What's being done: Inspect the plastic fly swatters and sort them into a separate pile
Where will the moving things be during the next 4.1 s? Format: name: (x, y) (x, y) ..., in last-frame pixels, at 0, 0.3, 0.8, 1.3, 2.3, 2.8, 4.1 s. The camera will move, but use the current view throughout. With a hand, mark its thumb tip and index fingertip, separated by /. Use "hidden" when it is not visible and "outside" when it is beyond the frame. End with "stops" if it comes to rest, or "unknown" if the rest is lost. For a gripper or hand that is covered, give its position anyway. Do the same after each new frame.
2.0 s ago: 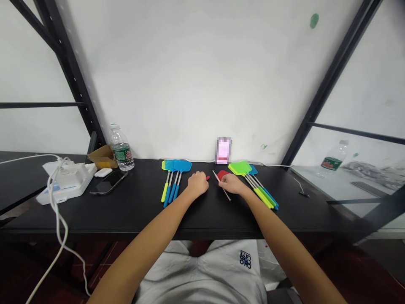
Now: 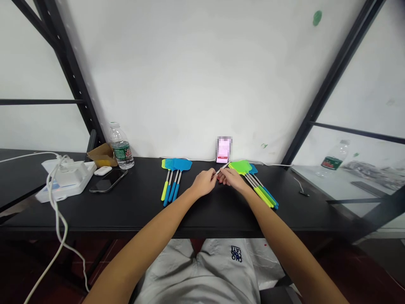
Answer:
red fly swatter head: (221, 180) (221, 180) (225, 178) (225, 183) (225, 173) (237, 166) (237, 170)
metal swatter rod with red grip: (221, 169) (219, 170) (219, 173) (219, 176) (216, 170) (218, 173) (220, 177)
left hand: (216, 176)/(216, 178) (215, 177)/(213, 178) (218, 184)/(213, 182) (216, 185)/(212, 185) (213, 177)/(211, 180) (213, 179)/(211, 182) (214, 182)/(212, 186)
right hand: (220, 169)/(220, 177) (226, 173)/(231, 174) (220, 179)/(233, 174) (222, 177)/(231, 181) (232, 167)/(232, 170) (248, 161)/(245, 165) (245, 163)/(244, 169)

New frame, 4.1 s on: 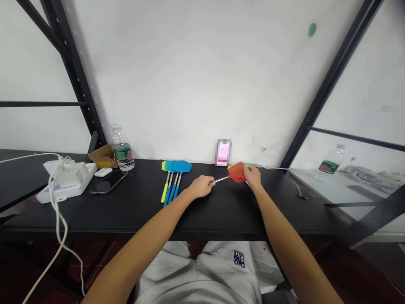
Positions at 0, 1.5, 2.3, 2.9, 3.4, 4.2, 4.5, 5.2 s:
red fly swatter head: (237, 172) (237, 175) (237, 170) (238, 169) (242, 161) (248, 161) (248, 161) (253, 160)
metal swatter rod with red grip: (220, 180) (220, 179) (220, 178) (220, 176) (220, 175) (224, 173) stops
left hand: (214, 184)/(212, 188) (213, 183)/(211, 186) (214, 182)/(213, 188) (214, 181)/(213, 184) (219, 180)/(217, 183) stops
right hand: (245, 166)/(244, 172) (241, 169)/(244, 176) (239, 164)/(243, 169) (243, 161)/(246, 167) (223, 168)/(226, 179) (230, 164)/(237, 172) (230, 164)/(238, 172) (235, 162)/(244, 169)

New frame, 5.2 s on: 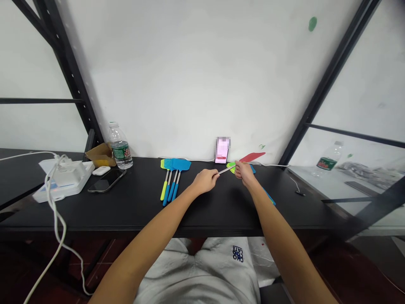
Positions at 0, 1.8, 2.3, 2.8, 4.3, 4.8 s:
red fly swatter head: (252, 157) (254, 161) (251, 162) (244, 152) hidden (240, 163)
metal swatter rod with red grip: (225, 170) (225, 172) (223, 173) (222, 170) hidden (254, 181)
right hand: (233, 159)/(242, 167) (243, 162)/(241, 167) (237, 162)/(233, 169) (221, 166)/(223, 177) unknown

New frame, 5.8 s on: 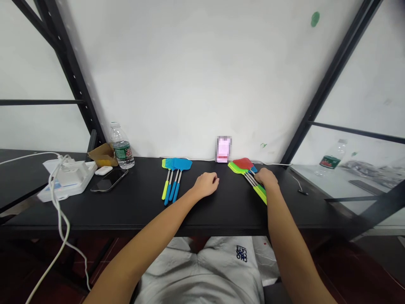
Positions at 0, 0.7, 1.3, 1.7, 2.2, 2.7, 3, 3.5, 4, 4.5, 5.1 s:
metal swatter rod with red grip: (256, 177) (257, 175) (263, 182) (267, 187) stops
blue fly swatter head: (184, 164) (184, 164) (182, 163) (185, 163) (206, 170) (210, 171) (226, 174) (227, 176) stops
metal swatter rod with blue grip: (178, 184) (178, 184) (178, 184) hidden hidden hidden (215, 180) stops
left hand: (218, 179)/(216, 182) (218, 180)/(217, 183) (201, 173)/(197, 169) (189, 172)/(185, 169) (198, 178)/(197, 175) (204, 179)/(201, 178) (216, 182)/(214, 183) (218, 184)/(216, 189) (222, 184)/(215, 190) (220, 184)/(215, 190) (224, 181)/(214, 191)

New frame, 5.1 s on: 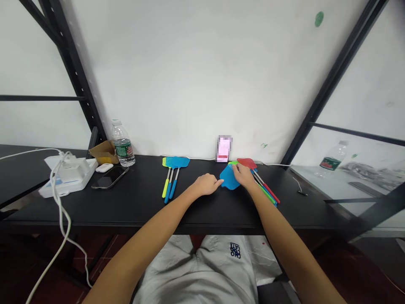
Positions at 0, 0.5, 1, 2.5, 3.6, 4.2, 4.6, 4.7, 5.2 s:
blue fly swatter head: (229, 177) (227, 188) stops
metal swatter rod with blue grip: (218, 181) (217, 181) (215, 179) (219, 177) (223, 173) (226, 171) (228, 169) (226, 169) (221, 170)
left hand: (224, 181)/(214, 190) (222, 184)/(213, 189) (217, 183)/(212, 186) (221, 180)/(214, 186) (222, 178)/(214, 186) (219, 179)/(212, 185) (213, 176)/(209, 179) (212, 176)/(209, 178) (210, 182)/(198, 178)
right hand: (233, 165)/(234, 171) (229, 167)/(231, 174) (217, 173)/(219, 181) (221, 168)/(226, 177) (226, 164)/(234, 170) unknown

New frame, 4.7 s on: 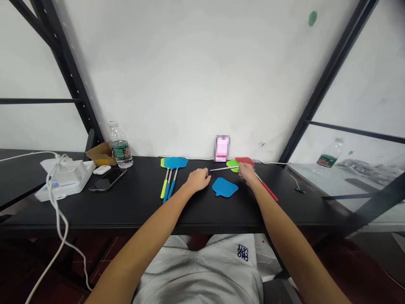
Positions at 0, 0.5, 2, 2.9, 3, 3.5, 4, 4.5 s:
metal swatter rod with blue grip: (224, 168) (220, 169) (221, 171) (221, 172) (221, 173) (219, 174) (219, 180) (215, 175)
left hand: (210, 176)/(207, 177) (209, 182)/(197, 178) (205, 177)/(205, 177) (211, 177)/(211, 177) (212, 178)/(212, 178) (216, 179)/(213, 181) (220, 195)/(212, 188) (214, 185)/(208, 183)
right hand: (237, 162)/(241, 168) (232, 170)/(235, 172) (237, 160)/(237, 169) (232, 163)/(234, 171) (229, 165)/(232, 172) (226, 167)/(226, 175) (227, 172)/(230, 182) (225, 172)/(230, 179)

